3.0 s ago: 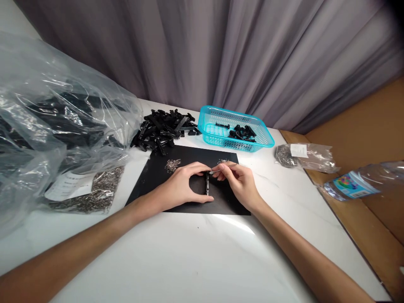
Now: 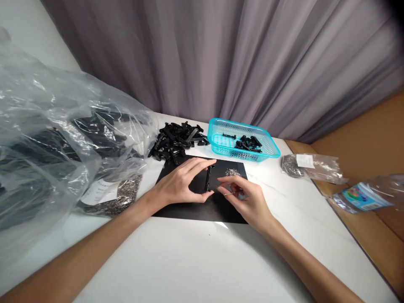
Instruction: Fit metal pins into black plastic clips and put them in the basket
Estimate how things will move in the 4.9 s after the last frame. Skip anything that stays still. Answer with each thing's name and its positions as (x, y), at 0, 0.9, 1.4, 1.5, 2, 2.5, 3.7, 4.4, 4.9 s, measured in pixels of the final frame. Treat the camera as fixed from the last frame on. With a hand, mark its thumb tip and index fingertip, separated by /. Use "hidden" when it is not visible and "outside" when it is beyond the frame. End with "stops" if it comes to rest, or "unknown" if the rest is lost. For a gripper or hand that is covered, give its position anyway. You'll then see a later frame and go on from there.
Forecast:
black plastic clip: (208, 178) (210, 182) (212, 183) (212, 184) (208, 182) (209, 184) (208, 190) (209, 185) hidden
thin metal hand tool: hidden hidden hidden hidden hidden (225, 189) (221, 198) (245, 180) hidden
left hand: (210, 190)/(219, 163) (210, 194)/(218, 171) (213, 192)/(220, 171) (213, 191)/(220, 172) (214, 192)/(212, 169) (211, 196)/(214, 173) (208, 200)/(210, 182) (213, 197)/(211, 178) (209, 185)/(206, 158)
right hand: (222, 190)/(218, 183) (216, 194)/(211, 197) (214, 195)/(215, 198) (212, 196)/(217, 197) (230, 179)/(221, 191) (230, 184)/(224, 191) (223, 194)/(216, 201) (245, 172)/(236, 189) (220, 171)/(218, 166)

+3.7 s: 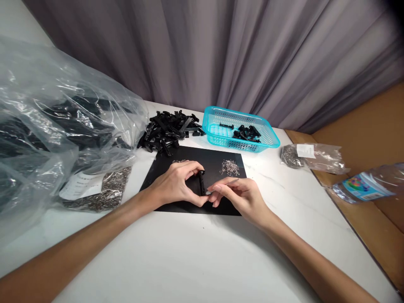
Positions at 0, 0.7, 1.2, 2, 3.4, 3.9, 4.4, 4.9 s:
black plastic clip: hidden hidden hidden hidden (174, 139) (178, 145) (181, 147) (184, 146)
thin metal hand tool: (213, 192) (240, 171) hidden hidden hidden hidden hidden (204, 183)
left hand: (202, 193)/(203, 175) (206, 190)/(204, 170) (202, 178)/(199, 149) (172, 146)/(170, 145) (179, 142)/(180, 134) (183, 146)/(183, 141) (187, 148)/(187, 144) (188, 148)/(188, 146)
right hand: (216, 187)/(209, 194) (240, 163)/(230, 181) (213, 162)/(212, 157) (188, 134)/(184, 134) (184, 187)/(179, 172) (188, 185)/(183, 175) (193, 185)/(186, 177) (204, 177)/(195, 179)

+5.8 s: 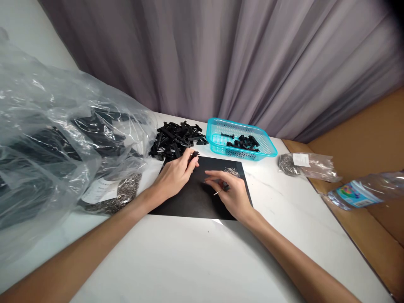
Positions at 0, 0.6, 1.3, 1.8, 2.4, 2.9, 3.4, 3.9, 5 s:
black plastic clip: (193, 157) (198, 169) (199, 168) (201, 171) (199, 165) (203, 166) (203, 166) (206, 170) (206, 170)
thin metal hand tool: (219, 191) (219, 191) (219, 191) (217, 193) (218, 188) (222, 182) hidden hidden hidden
left hand: (198, 159)/(198, 158) (208, 162)/(205, 168) (209, 162)/(204, 168) (213, 165)/(202, 169) (209, 160)/(204, 164) (209, 160)/(208, 164) (211, 162)/(206, 161) (209, 159)/(212, 166) (204, 178)/(214, 156)
right hand: (209, 181)/(204, 173) (214, 175)/(215, 166) (215, 177)/(209, 168) (215, 179)/(207, 168) (216, 178)/(209, 170) (218, 173)/(213, 170) (219, 170)/(218, 171) (219, 169)/(218, 171) (211, 179)/(208, 183)

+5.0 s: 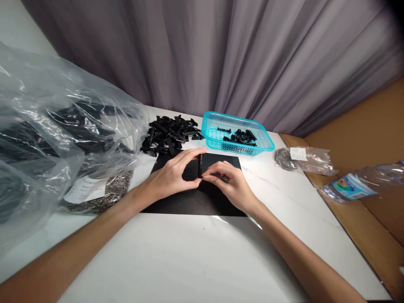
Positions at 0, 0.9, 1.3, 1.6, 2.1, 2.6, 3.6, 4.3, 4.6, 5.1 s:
black plastic clip: (200, 166) (201, 172) (201, 168) (201, 167) (201, 168) (200, 171) (202, 168) (202, 168) (202, 168) (210, 184)
thin metal hand tool: hidden hidden hidden (229, 176) (214, 177) (212, 180) hidden hidden hidden (236, 183)
left hand: (198, 175)/(208, 151) (199, 179)/(213, 159) (200, 178)/(207, 155) (203, 181)/(206, 151) (202, 181)/(207, 156) (201, 181)/(206, 157) (207, 181)/(205, 156) (208, 180)/(205, 156) (207, 181)/(205, 157) (211, 199)/(216, 172)
right hand: (205, 176)/(203, 179) (202, 183)/(209, 178) (207, 174)/(206, 177) (228, 158)/(216, 178) (215, 170)/(211, 178) (213, 172)/(203, 182) (223, 185)/(216, 174) (222, 184)/(216, 172) (228, 175)/(221, 175) (230, 176)/(221, 177)

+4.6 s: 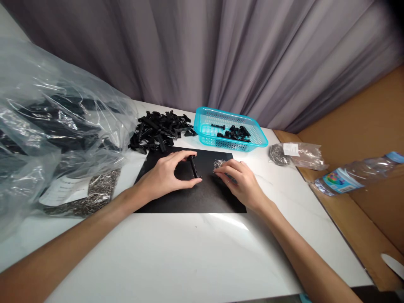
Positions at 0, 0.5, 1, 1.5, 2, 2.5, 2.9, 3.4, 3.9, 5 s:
black plastic clip: (194, 167) (202, 183) (205, 187) stops
left hand: (199, 179)/(197, 154) (203, 198)/(208, 170) (205, 203)/(210, 175) (207, 203)/(209, 175) stops
right hand: (220, 173)/(214, 173) (223, 174)/(213, 175) (226, 169)/(219, 171) (223, 174)/(216, 172) (221, 173)/(217, 174) (216, 175)/(215, 175) (209, 176)/(207, 174) (209, 177)/(207, 177) (212, 176)/(209, 177) (212, 179)/(208, 183)

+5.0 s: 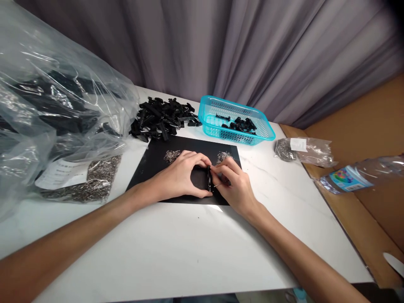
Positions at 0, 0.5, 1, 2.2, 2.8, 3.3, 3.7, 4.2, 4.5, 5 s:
thin metal hand tool: hidden hidden hidden (242, 170) (221, 165) (219, 165) (219, 165) (219, 165) (217, 165) hidden
right hand: (215, 171)/(210, 174) (217, 170)/(214, 172) (219, 168)/(213, 173) (231, 158)/(218, 157) (223, 157)/(219, 164) (223, 158)/(216, 164) (223, 159)/(215, 165) (221, 160)/(213, 166) (220, 161)/(211, 167) (221, 162)/(217, 174)

